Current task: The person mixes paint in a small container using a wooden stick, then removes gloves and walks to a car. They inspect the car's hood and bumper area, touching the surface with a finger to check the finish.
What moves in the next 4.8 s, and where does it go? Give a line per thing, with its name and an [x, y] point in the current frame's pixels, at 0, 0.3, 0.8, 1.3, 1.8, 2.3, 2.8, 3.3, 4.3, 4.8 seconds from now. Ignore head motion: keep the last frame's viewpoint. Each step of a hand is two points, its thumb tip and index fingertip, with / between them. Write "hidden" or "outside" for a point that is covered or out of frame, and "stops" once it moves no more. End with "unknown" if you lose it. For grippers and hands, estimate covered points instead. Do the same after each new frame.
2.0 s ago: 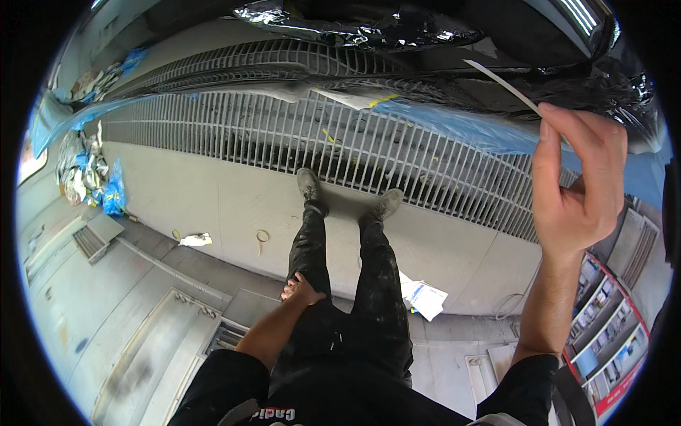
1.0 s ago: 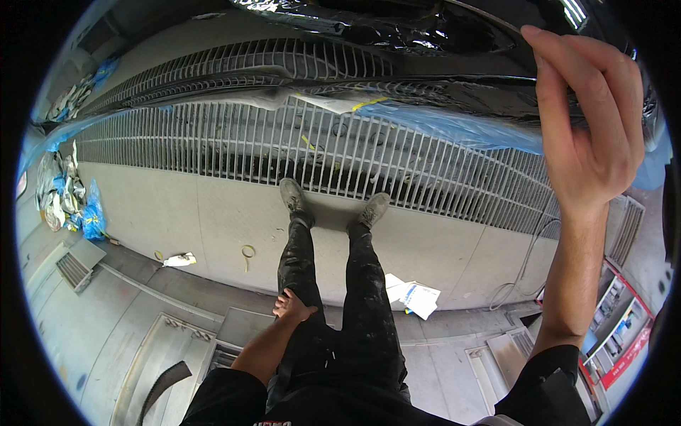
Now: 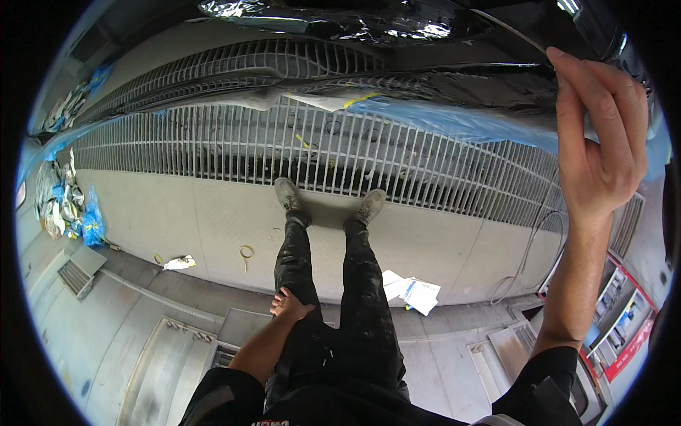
thin metal blade: [512, 29] [521, 41] [513, 53] [413, 164] [348, 273] [352, 280] [355, 287] [358, 294] [269, 261] [279, 252]
right hand: [569, 86]/[557, 61] [570, 98]/[563, 74] [555, 106]/[556, 82] [429, 194]/[433, 183] [333, 283]/[334, 279] [333, 296]/[334, 295] [324, 296]/[325, 298] [362, 295]/[365, 292] [273, 271]/[276, 271] [283, 266]/[284, 265]

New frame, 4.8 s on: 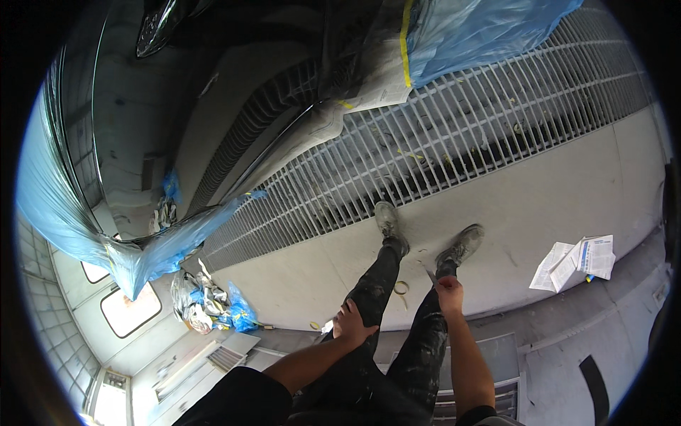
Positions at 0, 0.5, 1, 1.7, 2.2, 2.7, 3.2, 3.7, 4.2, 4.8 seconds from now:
thin metal blade: [429, 272] [429, 274] [435, 268] [425, 173] [367, 223] hidden hidden hidden hidden hidden
left hand: [374, 329]/[347, 301] [374, 330]/[346, 301] [369, 322]/[344, 295] [389, 219]/[390, 203] [360, 232]/[354, 232] [328, 271]/[326, 269] [324, 271]/[323, 269] stops
right hand: [438, 285]/[439, 284] [440, 287]/[442, 286] [438, 277]/[440, 275] [419, 197]/[423, 191] [430, 170]/[437, 155] [344, 92]/[339, 70] [317, 64]/[312, 46] [312, 59]/[306, 46] stops

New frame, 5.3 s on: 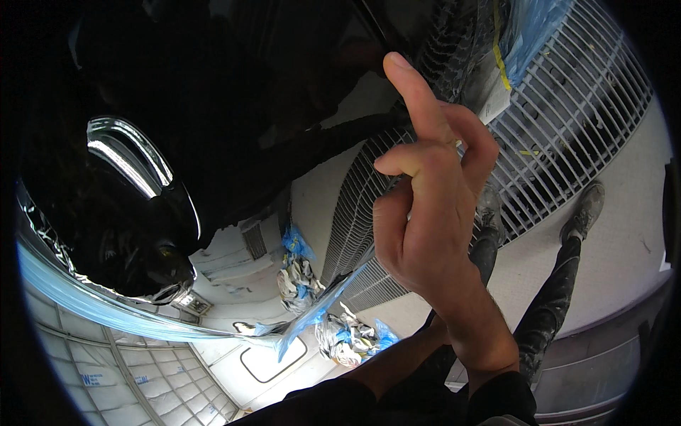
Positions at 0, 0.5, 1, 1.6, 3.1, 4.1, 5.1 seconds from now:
left hand: [469, 327]/[470, 321] [469, 323]/[470, 317] [470, 317]/[467, 313] [471, 317]/[469, 313] [477, 323]/[478, 305] [479, 322]/[478, 296] [468, 321]/[469, 314]
right hand: [411, 167]/[394, 162] [430, 165]/[415, 151] [521, 29]/outside [585, 122]/[602, 117] [422, 179]/[401, 166] [413, 166]/[388, 154] [523, 36]/outside

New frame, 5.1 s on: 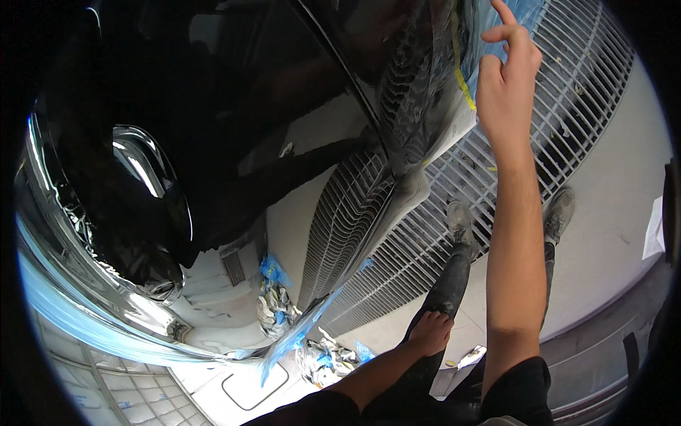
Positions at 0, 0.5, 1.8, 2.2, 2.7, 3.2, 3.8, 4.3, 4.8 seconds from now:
left hand: [447, 333]/[448, 327] [450, 332]/[449, 326] [457, 333]/[457, 312] [457, 331]/[457, 312] [448, 333]/[447, 327] [449, 333]/[451, 324] [457, 336]/[458, 319] [459, 332]/[459, 308] [449, 333]/[448, 327]
right hand: [478, 59]/[467, 17] [496, 126]/[491, 108] [381, 179]/[360, 172] [388, 178]/[368, 167] [484, 52]/[472, 32] [487, 139]/[479, 124] [390, 176]/[370, 166] [386, 176]/[365, 166] [483, 64]/[477, 45]

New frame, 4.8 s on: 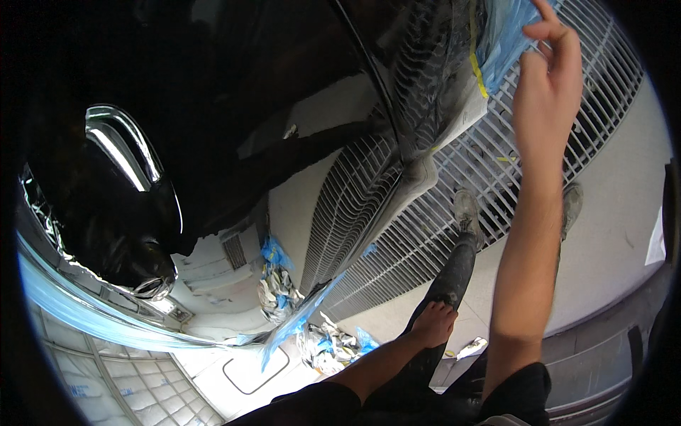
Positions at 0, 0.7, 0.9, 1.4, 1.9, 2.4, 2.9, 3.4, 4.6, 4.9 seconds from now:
thin metal blade: hidden hidden [466, 312] [471, 331] [432, 351] [449, 366] [450, 360] [492, 362] [593, 369] hidden
left hand: [451, 325]/[451, 319] [455, 318]/[454, 313] [456, 314]/[453, 312] [459, 339]/[453, 338] [424, 361]/[421, 359] [442, 372]/[441, 369] [442, 369]/[441, 365] [481, 375]/[477, 370] [585, 386]/[577, 383] unknown
right hand: [512, 50]/[508, 28] [531, 206]/[528, 189] [541, 283]/[540, 276] [571, 342]/[572, 333] [598, 364]/[599, 350] [581, 406]/[580, 396] unknown

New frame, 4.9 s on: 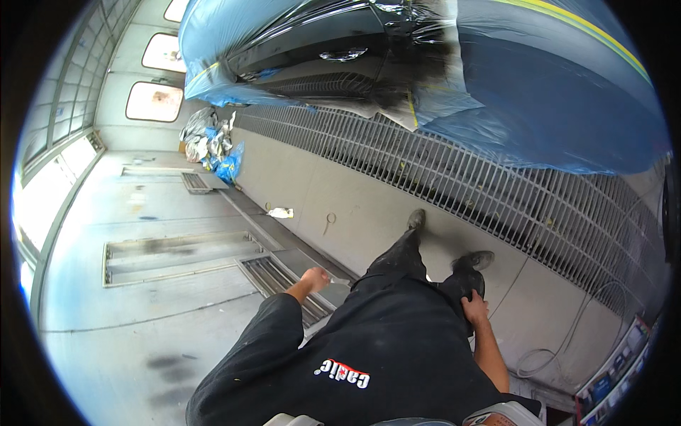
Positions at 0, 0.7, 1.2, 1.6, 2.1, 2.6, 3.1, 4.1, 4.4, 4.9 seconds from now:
thin metal blade: [338, 281] [341, 284] [350, 272] [366, 262] [405, 293] [482, 276] [631, 290] hidden hidden hidden
left hand: [328, 281]/[324, 279] [332, 286]/[329, 285] [340, 273]/[339, 272] [356, 265]/[353, 263] [396, 291]/[390, 288] [474, 273]/[469, 268] [633, 285]/[632, 276] unknown
right hand: [464, 301]/[476, 291] [418, 346]/[427, 318] [366, 332]/[362, 296] [432, 376]/[445, 349] [504, 414]/[520, 387] [555, 411]/[568, 396] [513, 404]/[515, 400] [575, 412]/[575, 410] [576, 414]/[575, 412] [576, 420]/[574, 418]

